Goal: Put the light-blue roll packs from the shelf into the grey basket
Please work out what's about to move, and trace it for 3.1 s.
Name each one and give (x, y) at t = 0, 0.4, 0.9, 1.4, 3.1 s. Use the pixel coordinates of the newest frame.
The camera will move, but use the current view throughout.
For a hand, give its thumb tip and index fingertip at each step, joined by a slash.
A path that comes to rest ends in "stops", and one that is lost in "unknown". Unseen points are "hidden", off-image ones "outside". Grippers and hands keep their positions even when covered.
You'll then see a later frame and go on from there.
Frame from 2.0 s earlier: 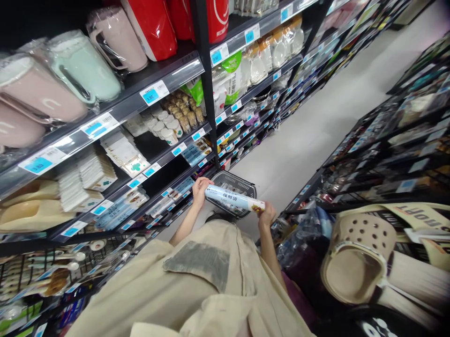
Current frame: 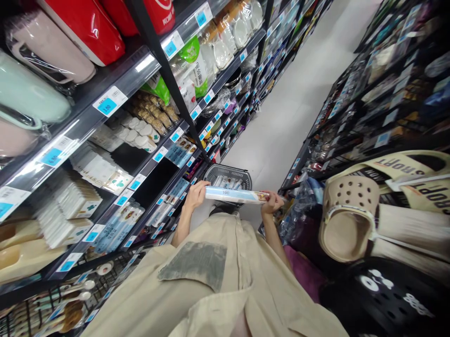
left hand: (204, 186)/(212, 185) (202, 185)/(211, 186) (201, 181)/(209, 178) (199, 185)/(202, 185) (198, 187)/(196, 187)
right hand: (270, 193)/(263, 192) (271, 193)/(263, 192) (272, 192)/(265, 191) (268, 188)/(268, 187) (271, 191)/(271, 196)

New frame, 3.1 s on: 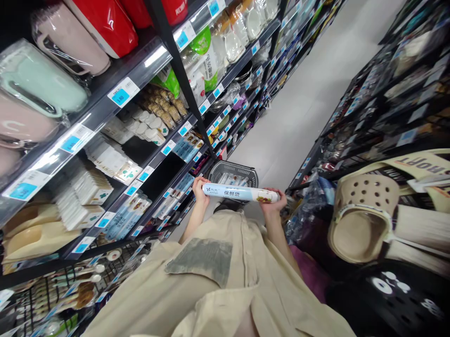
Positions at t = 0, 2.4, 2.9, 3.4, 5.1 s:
long light-blue roll pack: (240, 193) (240, 192) (239, 191) (235, 191) (227, 202)
left hand: (205, 180)/(202, 181) (194, 180)/(198, 187) (195, 179)/(197, 185) (199, 182)/(199, 185) (201, 201)/(202, 201)

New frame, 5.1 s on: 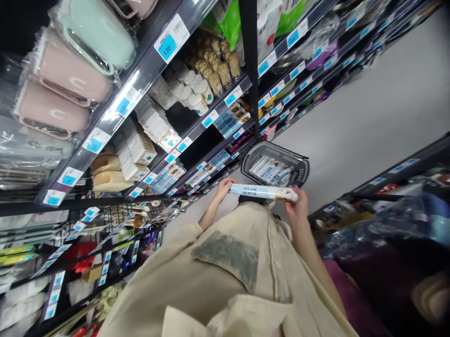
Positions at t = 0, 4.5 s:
left hand: (233, 182)/(234, 183) (243, 171)/(245, 172)
right hand: (291, 188)/(298, 192) (277, 180)/(281, 178)

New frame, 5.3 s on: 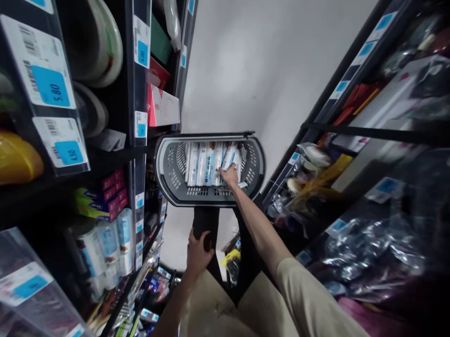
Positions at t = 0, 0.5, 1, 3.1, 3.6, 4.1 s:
short light-blue roll pack: (228, 160) (221, 184) outside outside outside outside
left hand: (209, 251)/(208, 232) (213, 243)/(212, 234) (100, 332)/(111, 302) outside outside outside
right hand: (219, 168)/(230, 165) (220, 201)/(224, 195) (229, 297)/(212, 281) unknown

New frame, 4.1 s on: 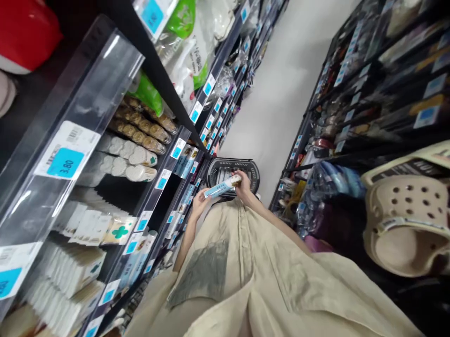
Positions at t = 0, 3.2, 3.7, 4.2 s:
left hand: (212, 197)/(208, 190) (217, 198)/(219, 197) (235, 210)/(233, 211) (238, 218)/(226, 207)
right hand: (236, 171)/(237, 172) (261, 203)/(262, 203) (256, 200)/(256, 197) (247, 183)/(249, 181)

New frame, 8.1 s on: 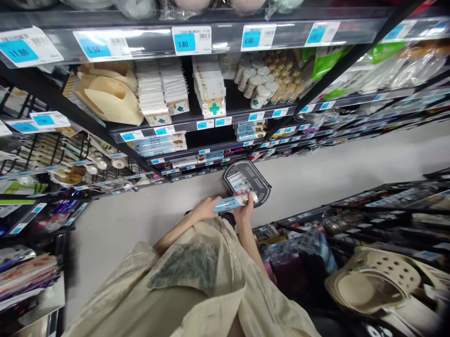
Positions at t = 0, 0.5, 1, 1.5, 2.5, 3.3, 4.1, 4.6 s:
left hand: (219, 214)/(222, 206) (216, 212)/(222, 206) (213, 206)/(218, 199) (211, 204)/(216, 199) (213, 204)/(217, 198) (219, 213)/(222, 205) (216, 210)/(220, 201) (221, 207)/(222, 194)

